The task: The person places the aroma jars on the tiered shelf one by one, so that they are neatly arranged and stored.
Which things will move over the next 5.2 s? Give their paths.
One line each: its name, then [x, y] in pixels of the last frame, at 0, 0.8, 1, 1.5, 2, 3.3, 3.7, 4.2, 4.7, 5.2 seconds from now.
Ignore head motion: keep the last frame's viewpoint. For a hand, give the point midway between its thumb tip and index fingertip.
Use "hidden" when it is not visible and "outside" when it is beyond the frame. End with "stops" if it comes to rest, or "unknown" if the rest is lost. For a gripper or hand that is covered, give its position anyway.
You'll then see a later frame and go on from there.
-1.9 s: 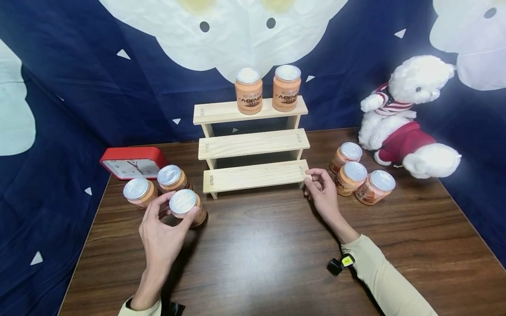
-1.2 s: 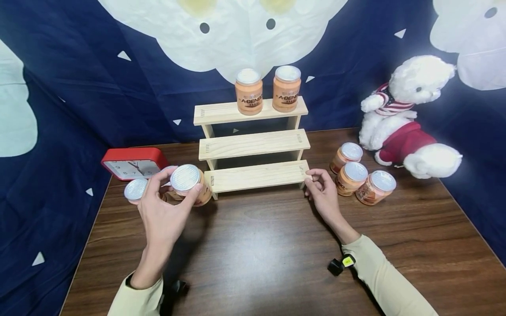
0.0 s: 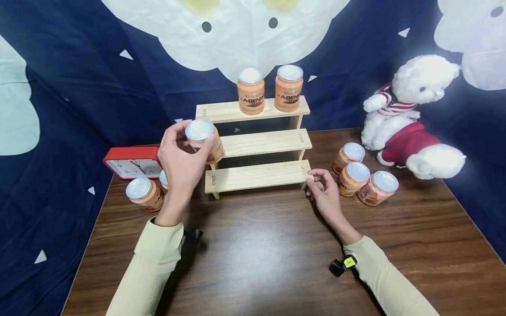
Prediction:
orange aroma jar with silver lid: [205, 141] [207, 115] [208, 107] [209, 102] [211, 95] stops
left hand: [194, 128] [197, 99] [199, 92] [200, 85] [204, 77] [206, 78] [204, 81] [196, 99] [198, 119] [191, 138]

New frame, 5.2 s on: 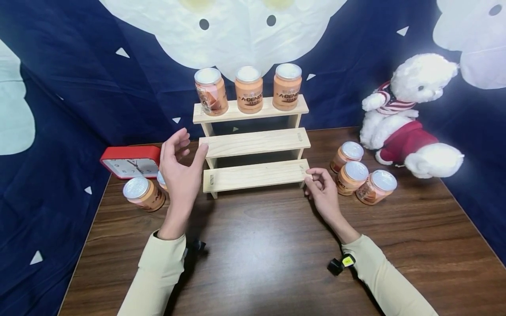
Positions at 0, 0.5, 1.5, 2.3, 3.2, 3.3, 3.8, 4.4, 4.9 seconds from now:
orange aroma jar with silver lid: [142, 193] [142, 193] [142, 193] [143, 193] [143, 194] [143, 194] [135, 193] [124, 182] [146, 175]
left hand: [188, 137] [174, 153] [135, 175] [126, 188] [129, 188] [128, 189] [119, 188] [110, 174] [132, 164]

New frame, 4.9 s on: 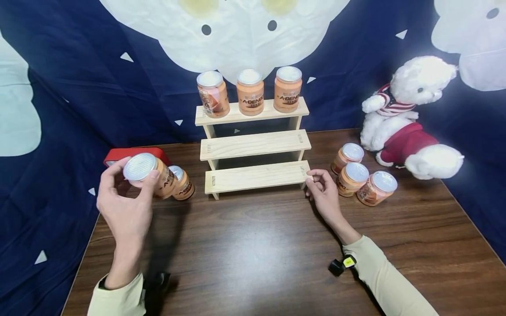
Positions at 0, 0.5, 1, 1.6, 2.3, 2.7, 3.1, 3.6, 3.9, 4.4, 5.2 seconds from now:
orange aroma jar with silver lid: [149, 175] [184, 164] [214, 156] [232, 147] [245, 138] [251, 134] [255, 131] stops
left hand: [135, 165] [172, 153] [205, 145] [226, 135] [239, 127] [243, 124] [248, 122] [248, 122] [248, 122] [236, 134] [207, 155]

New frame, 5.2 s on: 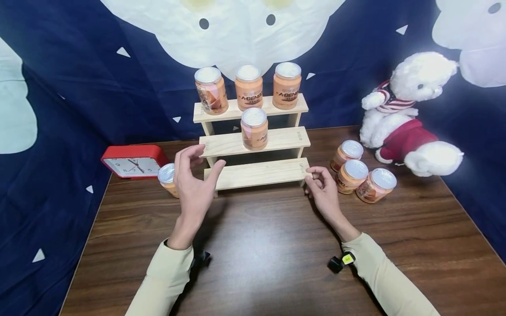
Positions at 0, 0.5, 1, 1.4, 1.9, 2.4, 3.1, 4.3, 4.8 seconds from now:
orange aroma jar with silver lid: [168, 179] [168, 179] [168, 179] [168, 179] [175, 181] [175, 181] [176, 180] [185, 156] [200, 145]
left hand: [205, 153] [168, 157] [159, 168] [162, 171] [163, 174] [163, 174] [164, 173] [176, 145] [192, 133]

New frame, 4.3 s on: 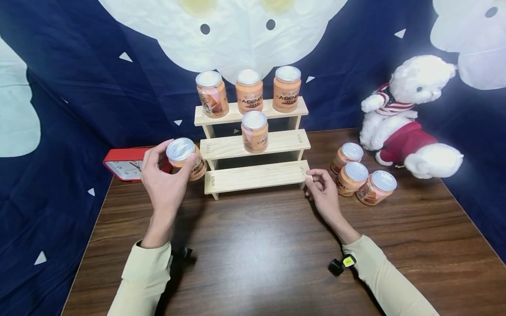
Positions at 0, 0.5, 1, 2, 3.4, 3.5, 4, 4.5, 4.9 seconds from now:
orange aroma jar with silver lid: [186, 159] [201, 148] [212, 142] [217, 134] stops
left hand: [177, 148] [193, 136] [204, 129] [205, 125] [193, 177] [195, 179] [201, 183] stops

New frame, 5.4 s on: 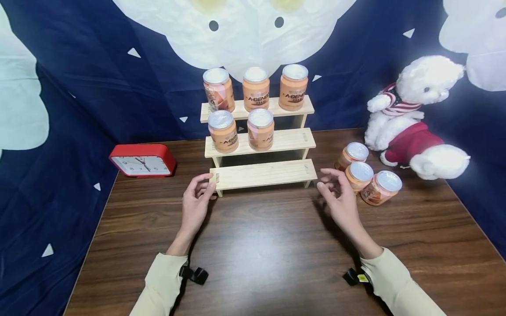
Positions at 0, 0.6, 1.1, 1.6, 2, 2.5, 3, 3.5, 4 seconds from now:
orange aroma jar with silver lid: [382, 188] [382, 188] [382, 188] [382, 188] [382, 188] [381, 188] [383, 189] [394, 186] [403, 182]
right hand: [315, 178] [348, 179] [377, 178] [391, 179] [388, 181] [382, 181] [383, 181] [395, 179] [404, 174]

